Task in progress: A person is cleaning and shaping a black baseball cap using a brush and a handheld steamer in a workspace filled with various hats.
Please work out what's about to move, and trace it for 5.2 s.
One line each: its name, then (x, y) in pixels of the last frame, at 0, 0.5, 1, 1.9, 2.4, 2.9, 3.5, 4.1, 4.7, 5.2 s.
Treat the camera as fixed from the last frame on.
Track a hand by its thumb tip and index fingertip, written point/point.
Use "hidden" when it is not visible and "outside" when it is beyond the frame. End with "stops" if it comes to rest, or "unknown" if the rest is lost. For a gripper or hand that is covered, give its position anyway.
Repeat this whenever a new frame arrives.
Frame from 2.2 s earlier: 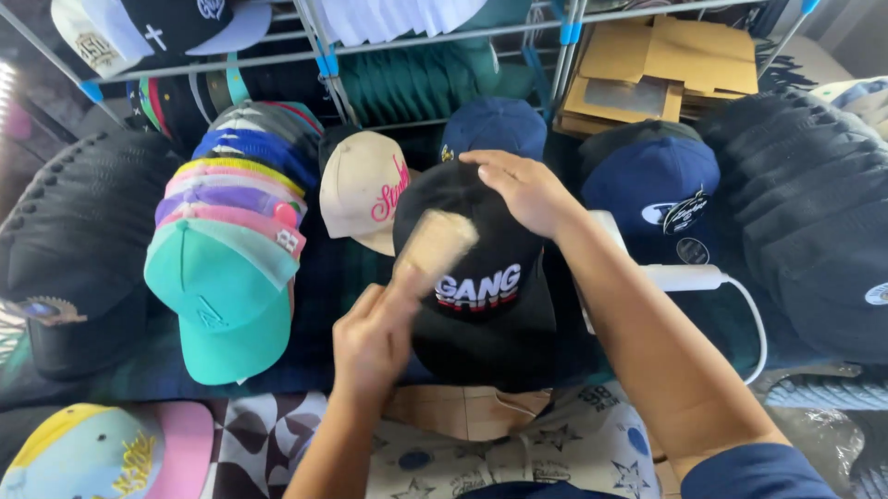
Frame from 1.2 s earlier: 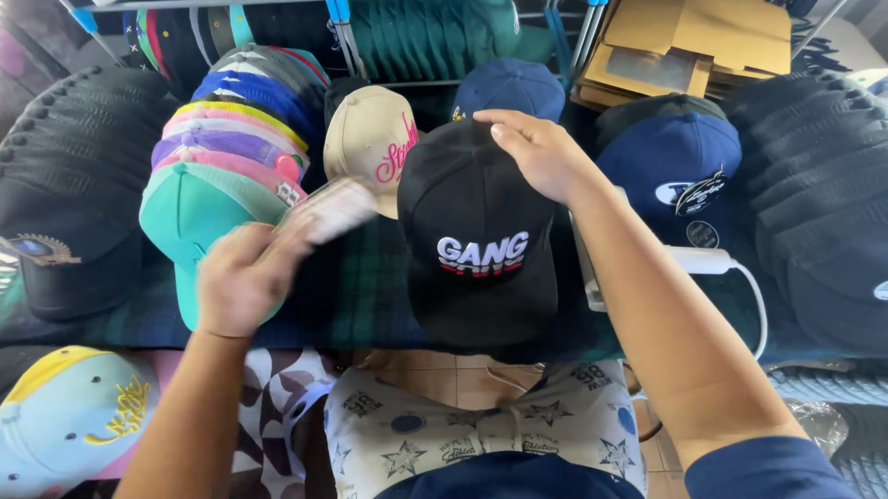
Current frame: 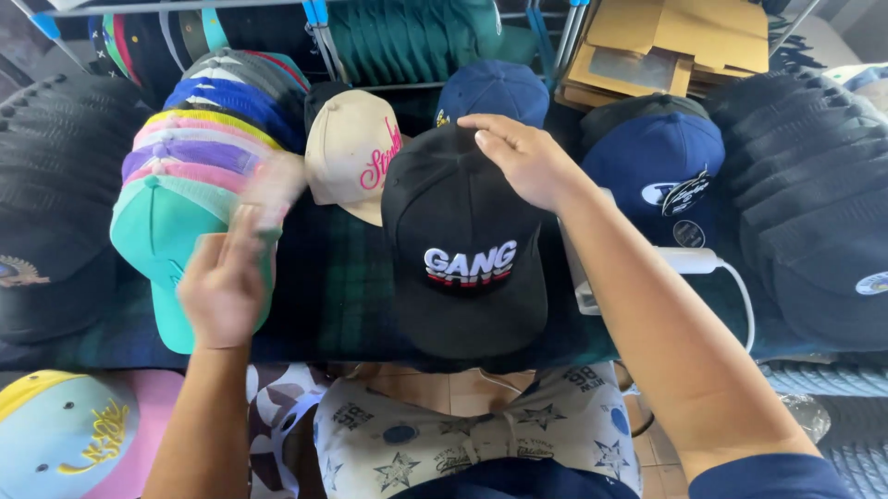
wooden cleaning brush: (264, 208) (402, 176) (371, 143) (463, 72) (609, 74) (542, 106) (557, 303) (410, 300) (559, 290) (558, 301)
left hand: (281, 251)/(291, 251) (366, 213)/(375, 200) (357, 146)/(368, 132) (438, 185)/(421, 120) (420, 204)/(415, 165) (424, 205)/(417, 166) (410, 288)/(388, 260) (385, 309)/(437, 280) (391, 311)/(434, 282) (393, 313)/(438, 282)
right hand: (487, 133)/(463, 122) (492, 129)/(464, 121) (490, 130)/(462, 123) (489, 135)/(489, 65) (578, 143)/(623, 34) (531, 138)/(534, 126) (567, 330)/(570, 284) (430, 310)/(425, 307) (553, 327)/(556, 310) (553, 331)/(542, 285)

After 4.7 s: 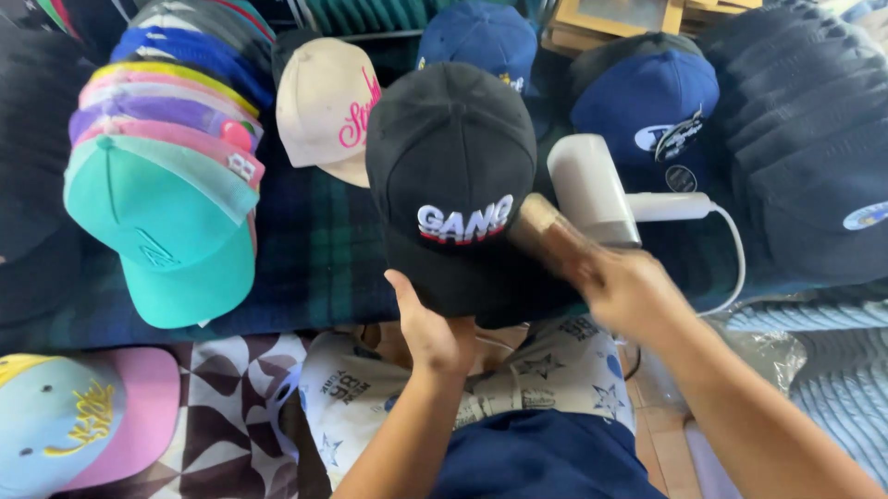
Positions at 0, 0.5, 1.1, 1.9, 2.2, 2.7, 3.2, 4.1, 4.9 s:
wooden cleaning brush: (562, 243) (562, 253) (606, 310) (399, 338) (473, 331) (319, 216) (326, 257) hidden hidden
white handheld steamer: (599, 197) (599, 197) (599, 197) (599, 197) (599, 197) (599, 197) (599, 197) (596, 201) (630, 196)
left hand: (388, 273)/(430, 241) (391, 274)/(435, 240) (493, 341)/(529, 333) (419, 369)/(393, 282) (464, 352)/(487, 299) (343, 248)/(343, 208) (328, 236)/(330, 225) (503, 84)/(505, 71) (362, 83)/(397, 80)
right hand: (557, 281)/(559, 263) (557, 284)/(544, 238) (622, 335)/(595, 269) (511, 375)/(475, 362) (536, 285)/(495, 282) (521, 280)/(508, 268) (593, 275)/(567, 254) (620, 236)/(627, 211) (634, 240)/(593, 246)

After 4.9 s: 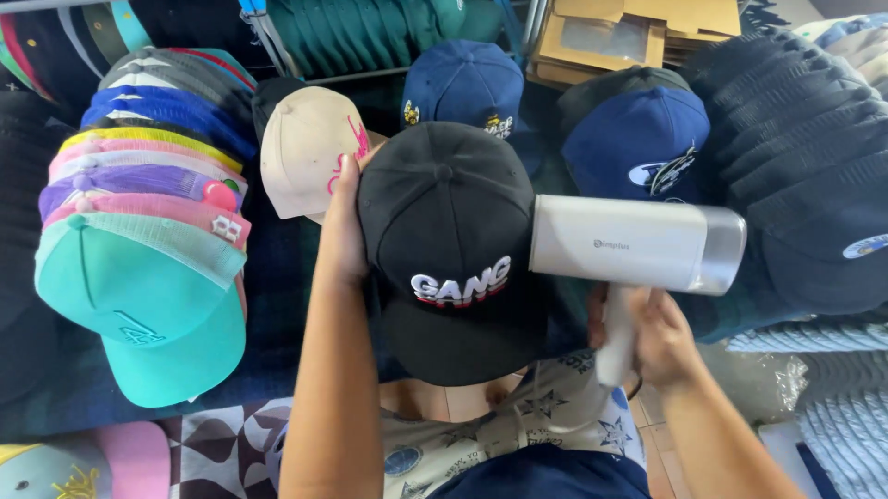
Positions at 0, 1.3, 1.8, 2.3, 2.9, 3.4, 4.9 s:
white handheld steamer: (631, 249) (564, 82) (502, 76) (445, 70) (620, 107) (498, 74) (655, 245)
left hand: (349, 154)/(385, 142) (416, 320)/(373, 273) stops
right hand: (639, 297)/(596, 297) (601, 132)/(634, 74) unknown

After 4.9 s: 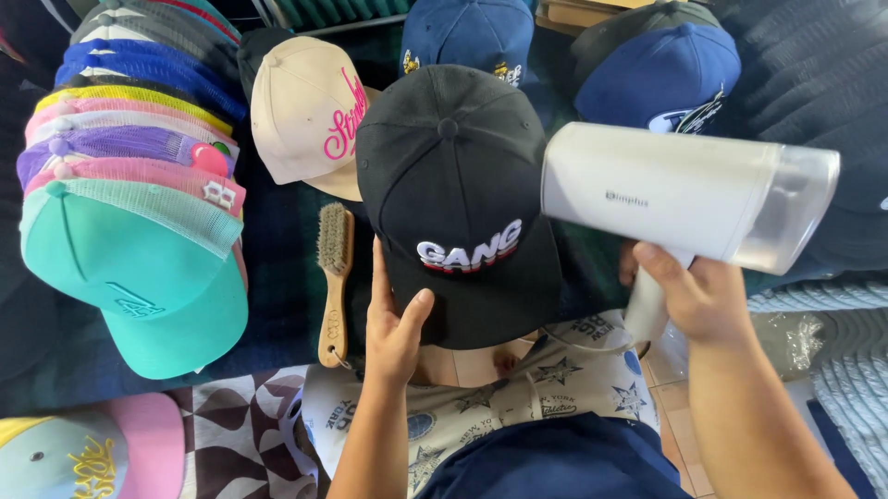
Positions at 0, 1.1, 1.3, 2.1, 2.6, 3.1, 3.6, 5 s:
white handheld steamer: (680, 201) (548, 364) (584, 362) (622, 300) (654, 263) (749, 248) (632, 8) (280, 5)
black GANG baseball cap: (457, 205) (453, 198) (455, 205) (454, 203) (454, 208) (471, 244) (441, 201) (468, 161)
left hand: (425, 292)/(374, 238) (421, 292)/(376, 245) (425, 293)/(377, 243) (425, 291)/(374, 239) (416, 296)/(373, 242) (408, 309)/(374, 275) (357, 256)/(338, 227) (323, 67)/(300, 102)
right hand: (614, 267)/(618, 273) (574, 359)/(560, 314) (620, 352)/(604, 319) (592, 320)/(586, 330) (630, 307)/(614, 326) (620, 190)/(603, 204) (635, 62)/(657, 105) (455, 95)/(450, 42)

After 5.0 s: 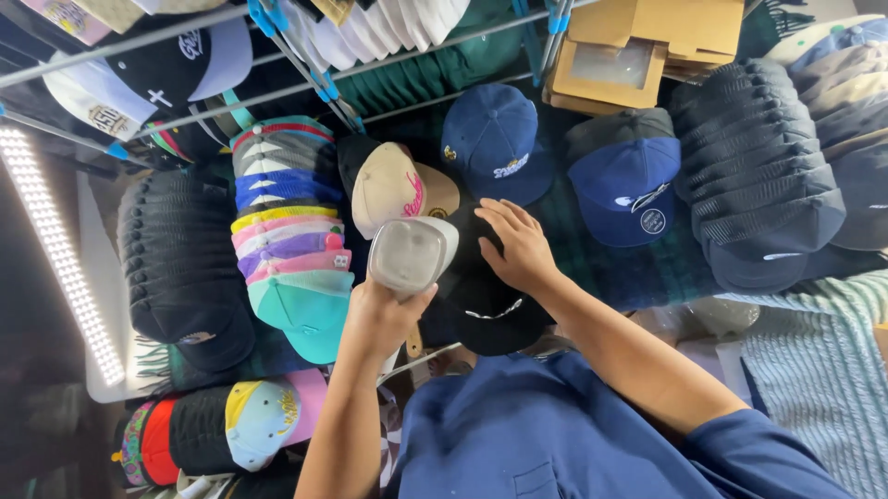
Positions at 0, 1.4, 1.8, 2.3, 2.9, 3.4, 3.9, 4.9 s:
white handheld steamer: (412, 259) (377, 188) (394, 191) (373, 255) (374, 305) (405, 346) (450, 379) (454, 360)
black GANG baseball cap: (488, 280) (483, 281) (483, 281) (485, 279) (479, 279) (486, 284) (495, 294) (508, 288)
left hand: (434, 294)/(422, 296) (381, 218)/(376, 221) (394, 225)/(383, 223) (378, 285)/(373, 286) (396, 330)/(384, 327) (435, 361)/(429, 352) (484, 384)/(492, 389) (492, 368)/(463, 355)
right hand: (481, 242)/(478, 212) (482, 239)/(486, 204) (483, 241)/(487, 206) (482, 239)/(485, 205) (482, 236)/(483, 203) (471, 238)/(452, 212) (457, 251)/(441, 239) (461, 248)/(446, 240)

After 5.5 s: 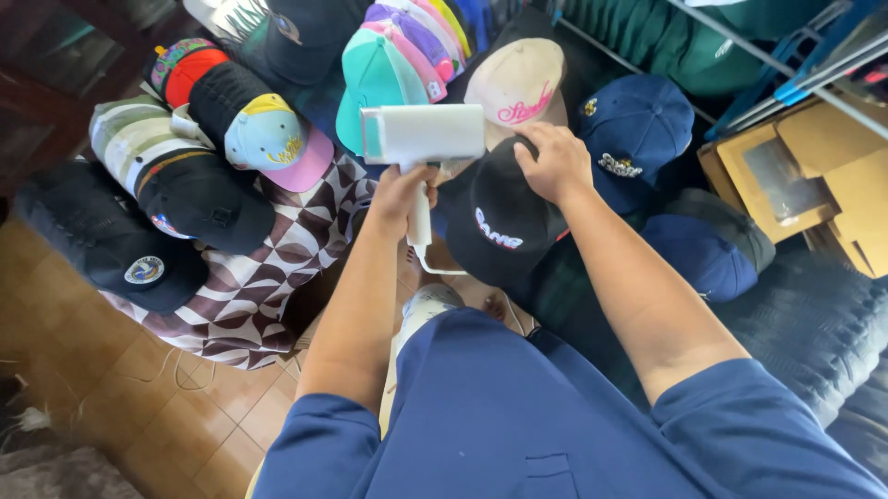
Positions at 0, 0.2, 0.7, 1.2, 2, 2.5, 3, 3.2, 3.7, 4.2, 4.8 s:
white handheld steamer: (422, 137) (424, 181) (415, 240) (441, 262) (475, 294) (463, 289) (495, 294) (432, 283) (512, 298) (453, 288) (479, 298)
left hand: (437, 173)/(428, 165) (438, 217)/(437, 213) (439, 268)/(440, 287) (456, 277)/(448, 267) (465, 302)/(454, 273) (457, 300)/(444, 266) (478, 309)/(484, 264) (432, 304)/(410, 260) (502, 303)/(502, 265) (444, 302)/(438, 260) (469, 308)/(467, 271)

